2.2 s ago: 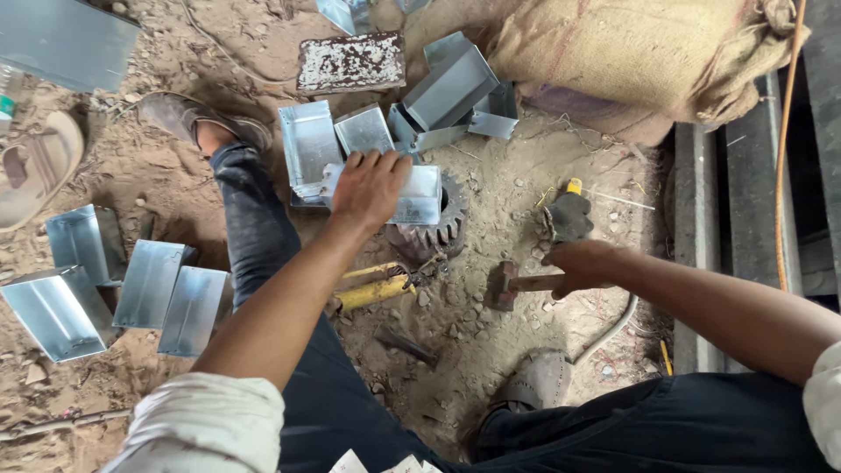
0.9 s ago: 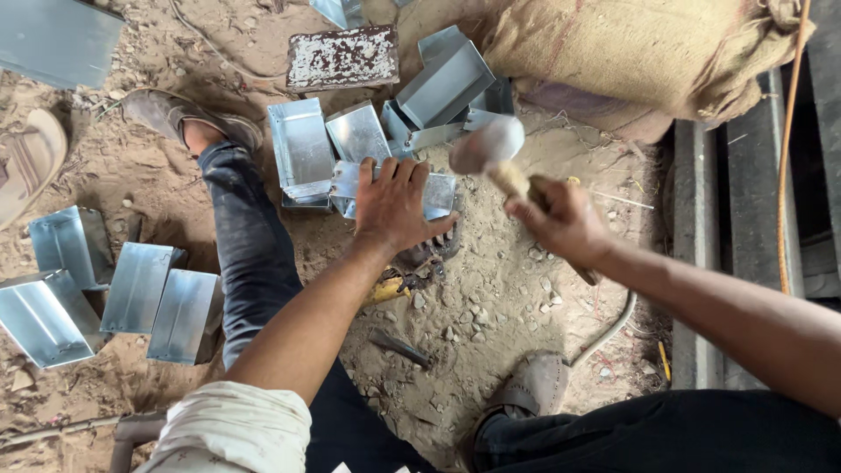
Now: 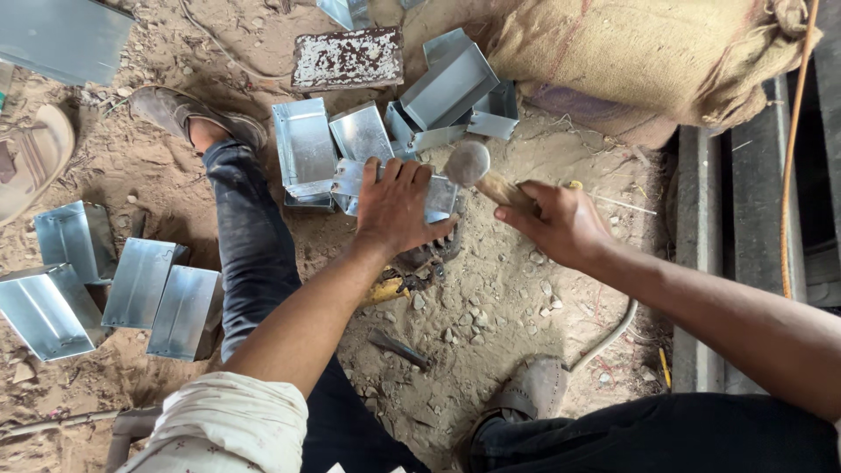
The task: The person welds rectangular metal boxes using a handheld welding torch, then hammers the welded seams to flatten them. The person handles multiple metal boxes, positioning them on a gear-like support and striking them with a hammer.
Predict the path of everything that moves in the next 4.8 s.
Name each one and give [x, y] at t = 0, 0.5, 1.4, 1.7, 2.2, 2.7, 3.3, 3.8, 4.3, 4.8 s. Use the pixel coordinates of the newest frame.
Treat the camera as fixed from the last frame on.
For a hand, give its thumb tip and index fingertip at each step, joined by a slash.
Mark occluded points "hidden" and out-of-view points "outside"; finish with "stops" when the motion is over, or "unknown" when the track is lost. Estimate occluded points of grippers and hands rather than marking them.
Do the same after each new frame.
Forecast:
wooden-handled hammer: [494, 187] [500, 190] [505, 220] [509, 284] [511, 315] [534, 319] stops
right hand: [502, 213]/[525, 223] [502, 216]/[523, 226] [512, 240]/[527, 253] [521, 295]/[531, 298] [528, 325]/[519, 307] [530, 300]/[526, 282] [524, 288]/[521, 269] [524, 284]/[521, 266] [527, 284]/[525, 265] [528, 278]/[524, 259]

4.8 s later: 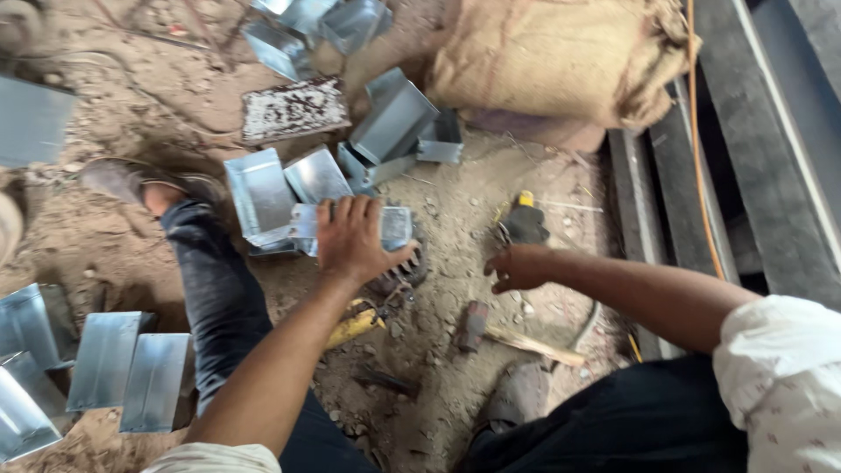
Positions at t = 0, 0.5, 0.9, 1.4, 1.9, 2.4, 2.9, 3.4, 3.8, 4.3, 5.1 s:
yellow welding electrode holder wrapped in a dark glove: [524, 221] [524, 221] [528, 223] [538, 232] [610, 168] [641, 219] [577, 320] [552, 316] [553, 315] [550, 315] [551, 322]
rectangular galvanized metal box: [355, 227] [366, 227] [371, 227] [376, 225] [378, 218] [376, 214] [392, 212] stops
left hand: [414, 250]/[377, 201] [425, 239]/[383, 201] [427, 244]/[390, 203] [432, 246]/[396, 205] [433, 242]/[396, 198] [434, 243]/[401, 191] [431, 254]/[422, 185] [438, 253]/[425, 190] [441, 248]/[428, 186] stops
right hand: [496, 291]/[489, 274] [569, 182]/[572, 175] [524, 218]/[546, 196] [524, 237]/[551, 220] [605, 185]/[597, 157] [639, 230]/[610, 204] [529, 349]/[556, 318] [499, 346]/[528, 316] [502, 344]/[528, 314] [501, 345]/[526, 322] [504, 349]/[525, 323]

